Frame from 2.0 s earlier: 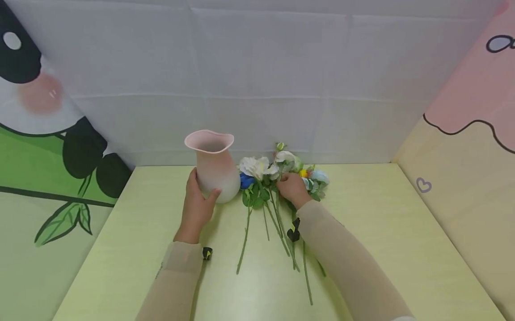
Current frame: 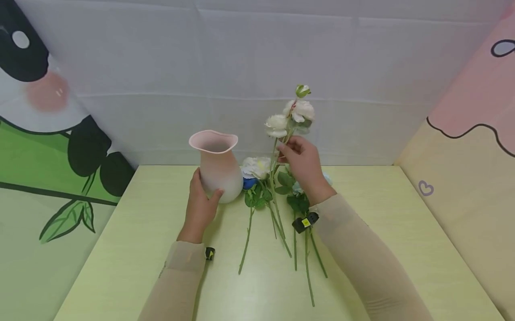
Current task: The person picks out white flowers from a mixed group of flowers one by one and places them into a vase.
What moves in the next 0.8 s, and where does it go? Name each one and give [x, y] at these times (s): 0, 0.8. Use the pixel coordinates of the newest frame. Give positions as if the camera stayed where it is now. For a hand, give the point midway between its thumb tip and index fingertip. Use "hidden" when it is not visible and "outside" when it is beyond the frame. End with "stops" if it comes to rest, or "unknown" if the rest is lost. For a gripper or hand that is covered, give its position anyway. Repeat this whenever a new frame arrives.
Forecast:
white flower spray with green bud: [286, 139] [293, 119]
right hand: [272, 146] [284, 119]

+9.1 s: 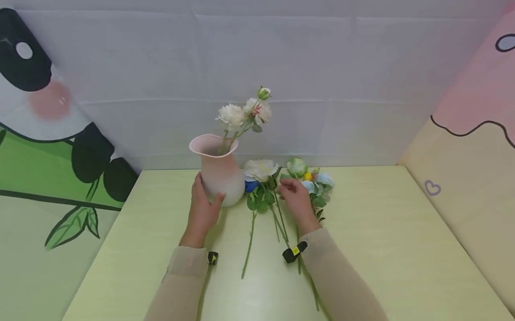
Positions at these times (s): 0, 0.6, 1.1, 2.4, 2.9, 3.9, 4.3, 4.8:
white rose with leafy stem: [276, 197] [276, 197] [276, 194] [281, 194] [279, 192] [279, 170] [283, 156] [278, 134]
right hand: [272, 183] [267, 191] [272, 197] [271, 194] [269, 193] [267, 176] [269, 162] [263, 145]

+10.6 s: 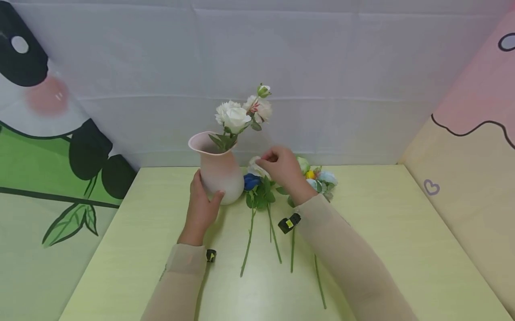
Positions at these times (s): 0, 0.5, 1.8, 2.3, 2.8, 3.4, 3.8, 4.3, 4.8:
white wide-petaled flower with thin stem: [262, 173] [262, 173] [270, 178] [274, 180] [277, 180] [279, 180] [278, 176] [275, 168] [280, 153]
right hand: [252, 162] [266, 173] [262, 192] [264, 195] [267, 193] [268, 191] [267, 186] [266, 177] [268, 163]

